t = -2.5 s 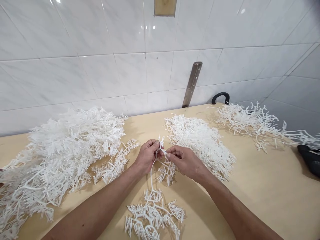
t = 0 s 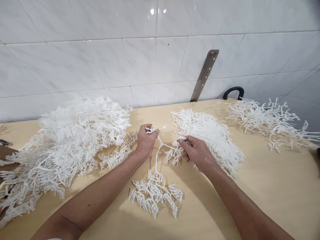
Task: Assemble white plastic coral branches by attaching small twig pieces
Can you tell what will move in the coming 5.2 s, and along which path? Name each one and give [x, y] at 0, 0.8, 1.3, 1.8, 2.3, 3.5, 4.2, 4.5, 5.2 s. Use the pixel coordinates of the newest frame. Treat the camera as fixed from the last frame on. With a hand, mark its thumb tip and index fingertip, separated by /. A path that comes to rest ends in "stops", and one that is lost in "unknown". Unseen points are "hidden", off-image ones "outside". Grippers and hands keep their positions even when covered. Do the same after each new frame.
white plastic coral branch: [157, 177] [157, 184] [154, 188] [154, 187] [154, 188] [156, 186] [152, 184] [153, 184] [154, 187]
left hand: [158, 130]/[152, 126] [173, 145]/[173, 147] [174, 145]/[172, 142] [172, 144]/[175, 140] [171, 143]/[171, 142] [169, 146]/[174, 141] [176, 147]/[175, 144] [174, 145]/[175, 144] [170, 147]/[173, 146]
right hand: [179, 140]/[182, 148] [178, 140]/[178, 140] [175, 141]/[177, 144] [173, 140]/[176, 143] [171, 145]/[174, 149] [179, 139]/[177, 145] [179, 140]/[177, 145] [180, 139]/[177, 143] [181, 138]/[177, 144]

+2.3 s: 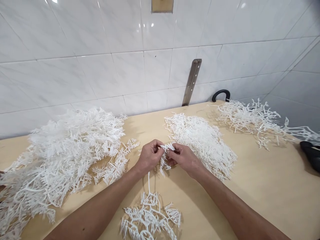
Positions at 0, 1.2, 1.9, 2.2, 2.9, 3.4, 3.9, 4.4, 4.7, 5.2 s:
white plastic coral branch: [151, 199] [152, 197] [149, 195] [150, 195] [151, 198] [150, 197] [149, 192] [149, 192] [150, 194] [152, 200]
left hand: [165, 150]/[165, 149] [164, 153]/[168, 148] [170, 154]/[169, 150] [168, 152]/[169, 150] [165, 153]/[167, 153] [165, 151]/[167, 150] [161, 146]/[161, 147] [163, 148]/[162, 151] [161, 152]/[162, 153] [163, 156]/[167, 157]
right hand: [166, 152]/[169, 155] [172, 145]/[171, 152] [172, 146]/[172, 151] [173, 146]/[172, 149] [174, 144]/[171, 150] [172, 145]/[169, 148] [167, 140]/[166, 145] [169, 144]/[167, 148] [171, 140]/[169, 145] [188, 129]/[190, 132]

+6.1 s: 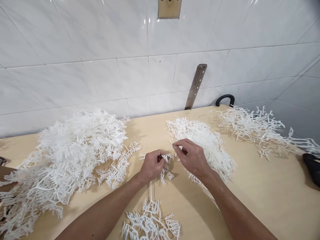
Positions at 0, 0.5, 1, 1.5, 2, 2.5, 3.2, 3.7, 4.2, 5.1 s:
left hand: [163, 161]/[168, 160] [162, 158]/[168, 156] [164, 156]/[166, 157] [160, 158]/[162, 160] [162, 158]/[166, 159] [160, 160]/[167, 156] [159, 159]/[163, 159] [159, 156]/[165, 154] [160, 157]/[166, 154] [160, 155]/[166, 149]
right hand: [178, 146]/[174, 147] [172, 152]/[168, 153] [171, 153]/[168, 154] [180, 145]/[178, 147] [185, 142]/[182, 143] [169, 153]/[166, 155] [171, 153]/[168, 156] [204, 133]/[207, 132] [168, 153]/[166, 156] [165, 155]/[165, 156]

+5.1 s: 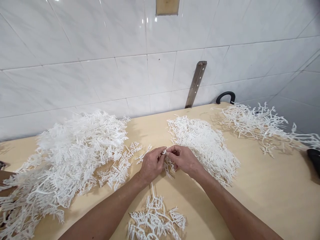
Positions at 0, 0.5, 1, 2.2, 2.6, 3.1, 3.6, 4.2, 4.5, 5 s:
white plastic coral branch: [155, 201] [155, 199] [156, 201] [152, 203] [148, 200] stops
left hand: [162, 155]/[167, 148] [162, 155]/[169, 146] [167, 148]/[165, 152] [169, 154]/[167, 157] [169, 154]/[162, 158] [167, 154]/[164, 156] [168, 154]/[162, 157] [165, 154]/[163, 157] [165, 153]/[162, 156] [168, 156]/[161, 159]

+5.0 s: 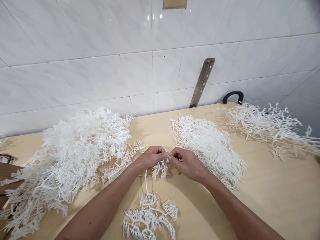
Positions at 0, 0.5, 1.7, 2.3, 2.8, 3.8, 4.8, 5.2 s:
right hand: [170, 158]/[171, 161] [170, 155]/[172, 161] [171, 158]/[171, 157] [173, 156]/[171, 156] [173, 156]/[172, 156] [186, 143]/[183, 142] [173, 157]/[173, 161] [174, 157]/[174, 162]

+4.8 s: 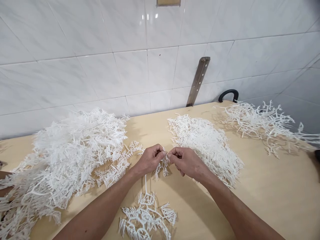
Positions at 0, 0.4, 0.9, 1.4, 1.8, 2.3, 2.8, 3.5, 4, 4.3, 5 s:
right hand: [170, 157]/[170, 162] [171, 157]/[171, 163] [189, 141]/[190, 144] [171, 150]/[168, 148] [168, 154]/[166, 154] [168, 152]/[166, 154] [159, 163]/[158, 171] [180, 141]/[179, 144] [170, 151]/[172, 158] [170, 149]/[170, 154] [170, 148]/[170, 155]

